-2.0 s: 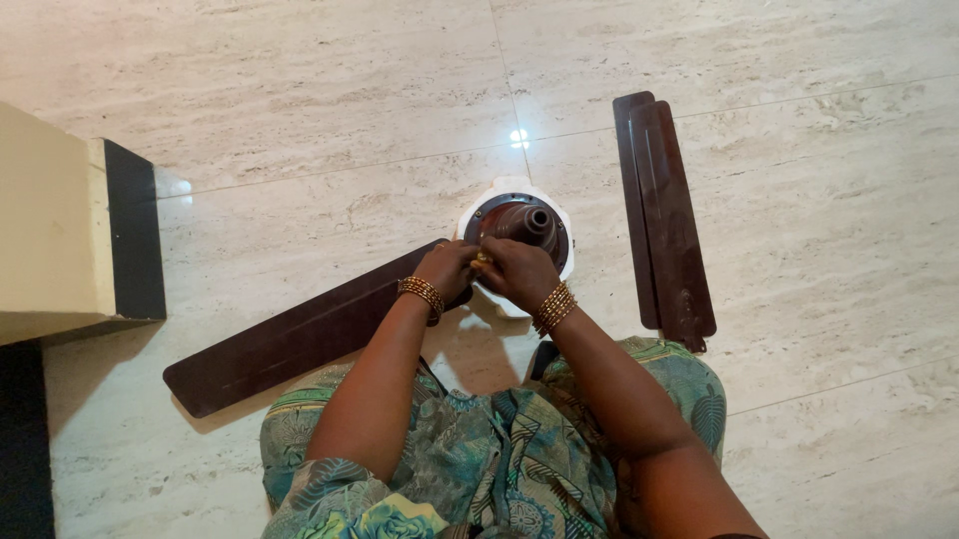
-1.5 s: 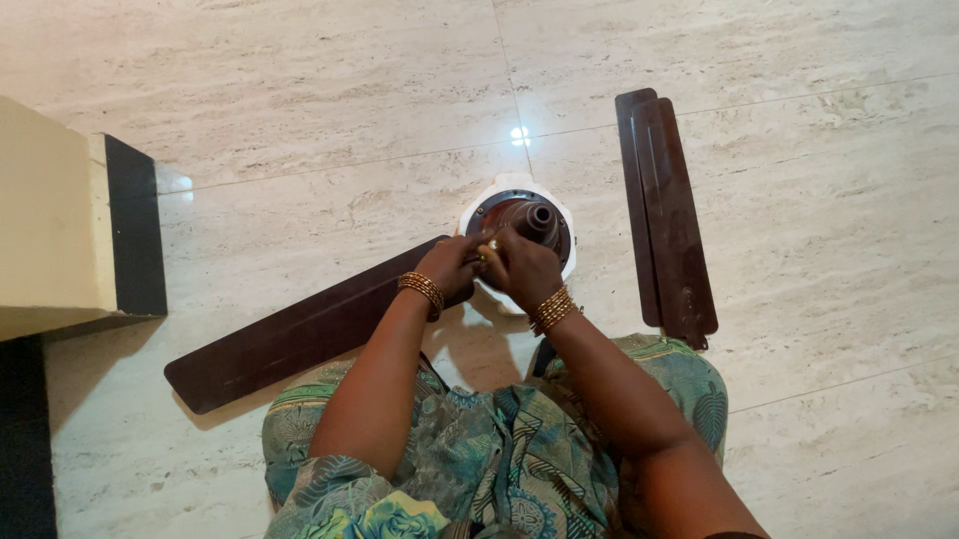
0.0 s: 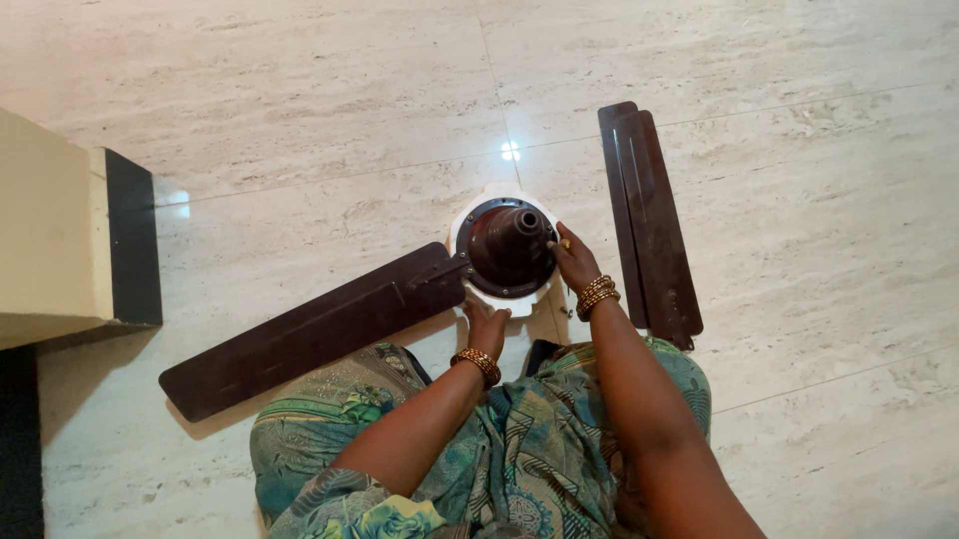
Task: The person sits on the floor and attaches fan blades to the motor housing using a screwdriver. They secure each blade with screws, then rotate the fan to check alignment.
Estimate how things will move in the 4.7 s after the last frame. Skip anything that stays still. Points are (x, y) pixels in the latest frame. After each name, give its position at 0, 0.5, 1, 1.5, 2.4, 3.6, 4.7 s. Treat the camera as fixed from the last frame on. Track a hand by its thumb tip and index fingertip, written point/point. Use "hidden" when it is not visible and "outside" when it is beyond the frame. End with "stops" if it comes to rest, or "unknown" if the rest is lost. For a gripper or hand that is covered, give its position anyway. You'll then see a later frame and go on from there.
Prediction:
brown fan motor with attached blade on white foam base: (508, 249) (508, 250) (507, 250) (510, 250) (511, 251) (508, 260) (497, 267)
left hand: (507, 307)/(465, 295) (513, 308)/(471, 294) (513, 308)/(467, 290) (516, 307)/(468, 288) (515, 314)/(471, 291) (458, 291)/(444, 260) (435, 271)/(442, 273)
right hand: (551, 244)/(559, 223) (550, 242)/(554, 215) (551, 233)/(546, 216) (553, 239)/(558, 212) (552, 233)/(560, 210) (558, 256)/(570, 263) (565, 251)/(566, 253)

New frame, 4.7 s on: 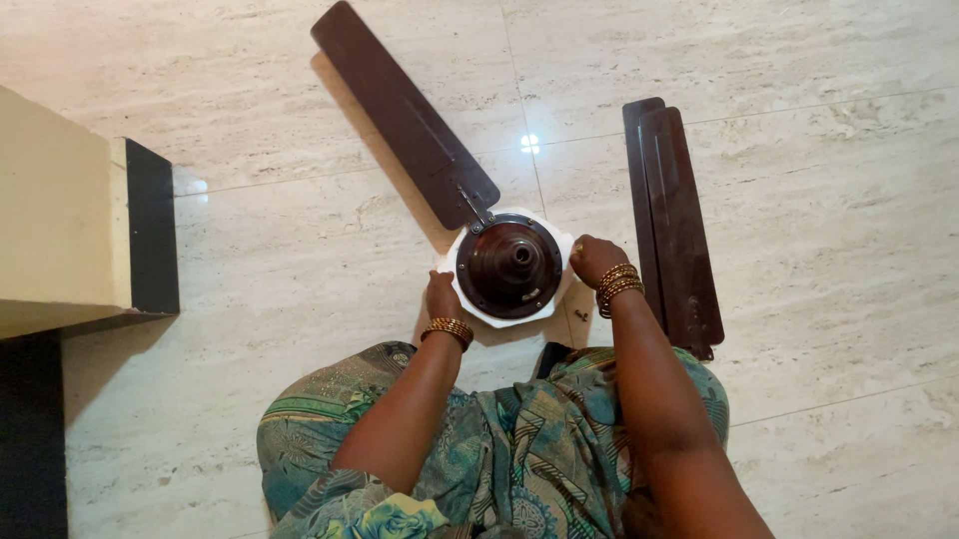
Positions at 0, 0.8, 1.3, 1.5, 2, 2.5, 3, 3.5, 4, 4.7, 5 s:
brown fan motor with attached blade on white foam base: (508, 266) (503, 259) (507, 257) (507, 257) (507, 252) (510, 247) (511, 247) (517, 248) stops
yellow-handled screwdriver: (578, 249) (575, 270) (578, 266) (577, 266) (581, 262) (645, 250) (733, 298) (737, 310) (741, 323) (589, 267) (591, 268)
left hand: (445, 268)/(452, 271) (418, 243)/(432, 231) (426, 243)/(437, 232) (428, 244)/(436, 233) (425, 240)/(434, 228) (464, 259)/(457, 243) (486, 280)/(454, 261) (479, 280)/(458, 265) (494, 286)/(462, 264) stops
right hand: (577, 253)/(578, 255) (569, 277)/(576, 288) (574, 273)/(579, 282) (573, 272)/(579, 282) (574, 269)/(576, 278) (634, 265)/(637, 242) (713, 299)/(732, 289) (673, 303)/(720, 281) (655, 301)/(704, 264) (579, 278)/(587, 253) (585, 273)/(592, 262)

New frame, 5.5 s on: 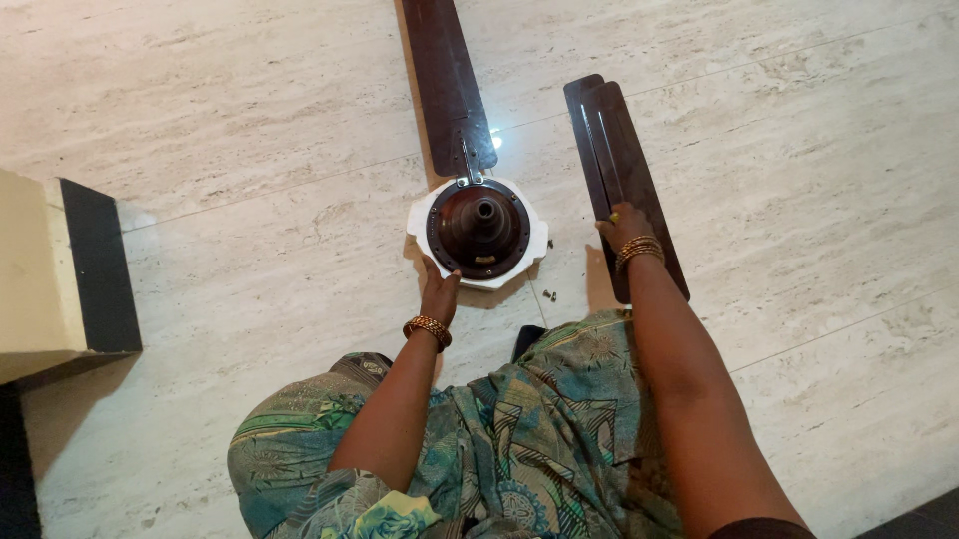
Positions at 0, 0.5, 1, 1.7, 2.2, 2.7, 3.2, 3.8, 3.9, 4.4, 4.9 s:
dark brown fan blade: (635, 192) (632, 191) (635, 190) (657, 182) (597, 106) (398, 290) (367, 344) (271, 352) (259, 358) (259, 361) (288, 350)
yellow-handled screwdriver: (614, 219) (692, 278) hidden hidden hidden hidden hidden hidden hidden hidden (471, 321)
left hand: (459, 269)/(422, 250) (460, 272)/(424, 253) (463, 271)/(425, 251) (463, 276)/(433, 248) (459, 264)/(437, 228) (479, 330)/(474, 245) (432, 359)/(426, 269) (364, 342)/(350, 259) (358, 345)/(339, 261) (366, 359)/(346, 269) (359, 357)/(357, 264)
right hand: (598, 226)/(618, 210) (615, 263)/(664, 220) (629, 252)/(657, 225) (682, 234)/(688, 226) (648, 196)/(653, 181) (500, 279)/(487, 262) (456, 329)/(440, 312) (458, 321)/(447, 305) (471, 320)/(465, 312) (477, 320)/(475, 316) (479, 331)/(471, 306)

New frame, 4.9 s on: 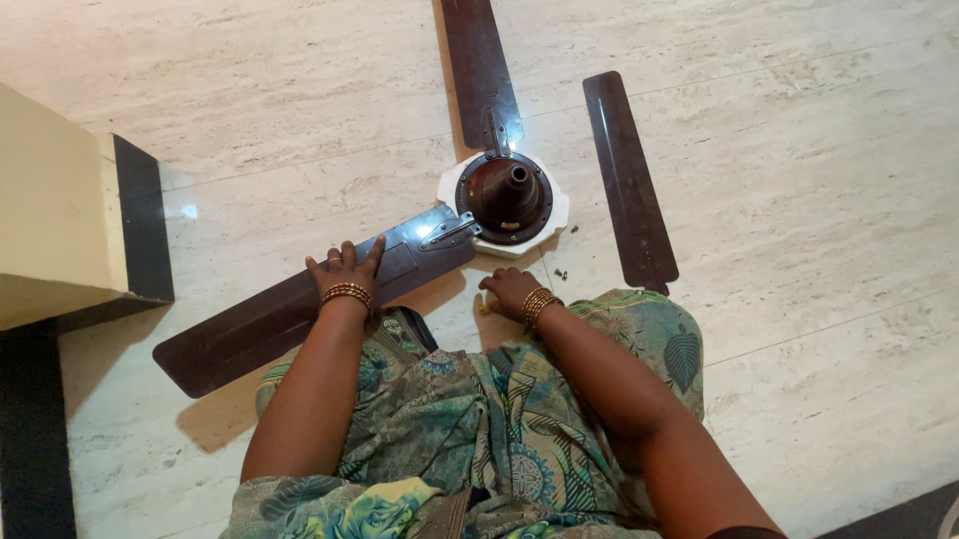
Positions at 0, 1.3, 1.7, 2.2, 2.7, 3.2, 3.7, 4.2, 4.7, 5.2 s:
dark brown fan blade: (318, 299) (334, 300) (334, 298) (332, 298) (331, 312) (344, 314) stops
yellow-handled screwdriver: (484, 298) (506, 308) stops
small dark screw: hidden hidden hidden hidden (564, 259) (500, 238) (490, 227) (481, 219) hidden hidden
left hand: (378, 323)/(382, 236) (381, 301)/(390, 238) (382, 309)/(389, 238) (384, 316)/(390, 236) (396, 336)/(390, 246) (397, 324)/(394, 248) (398, 335)/(393, 250) (389, 332)/(394, 251) stops
right hand: (490, 310)/(483, 287) (558, 258)/(557, 257) (558, 271)/(558, 261) (555, 267)/(554, 261) (562, 263)/(564, 264) (504, 244)/(503, 237) (496, 233)/(496, 223) (487, 222)/(486, 213) (482, 218)/(480, 216) (480, 221)/(479, 221)

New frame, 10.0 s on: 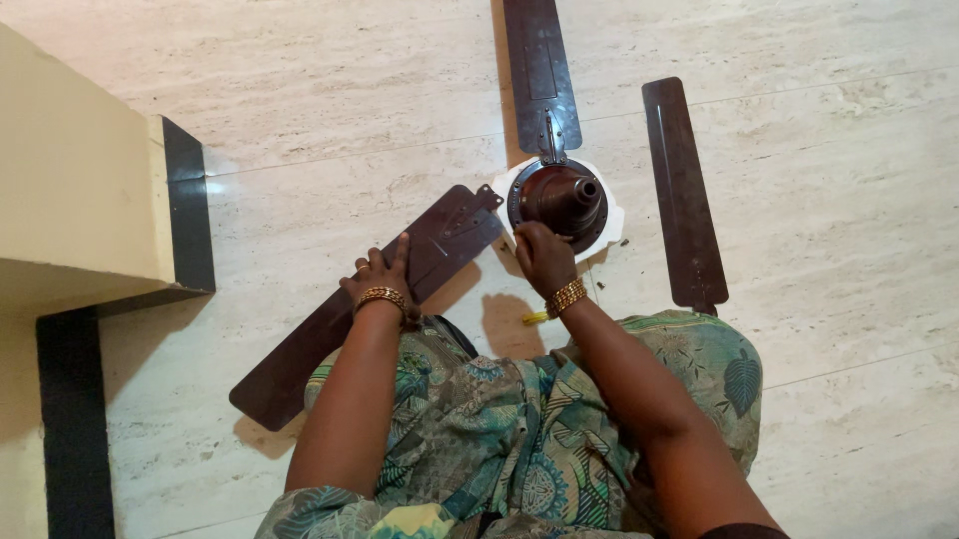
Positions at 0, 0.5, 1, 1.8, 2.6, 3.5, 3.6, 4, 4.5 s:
left hand: (425, 320)/(401, 232) (426, 325)/(404, 235) (420, 298)/(433, 239) (424, 306)/(433, 244) (419, 308)/(432, 246) (424, 316)/(434, 247) stops
right hand: (516, 240)/(516, 233) (494, 267)/(495, 257) (519, 284)/(511, 273) (540, 240)/(541, 231) (528, 236)/(528, 235) (524, 241)/(530, 232) (524, 239)/(530, 234) stops

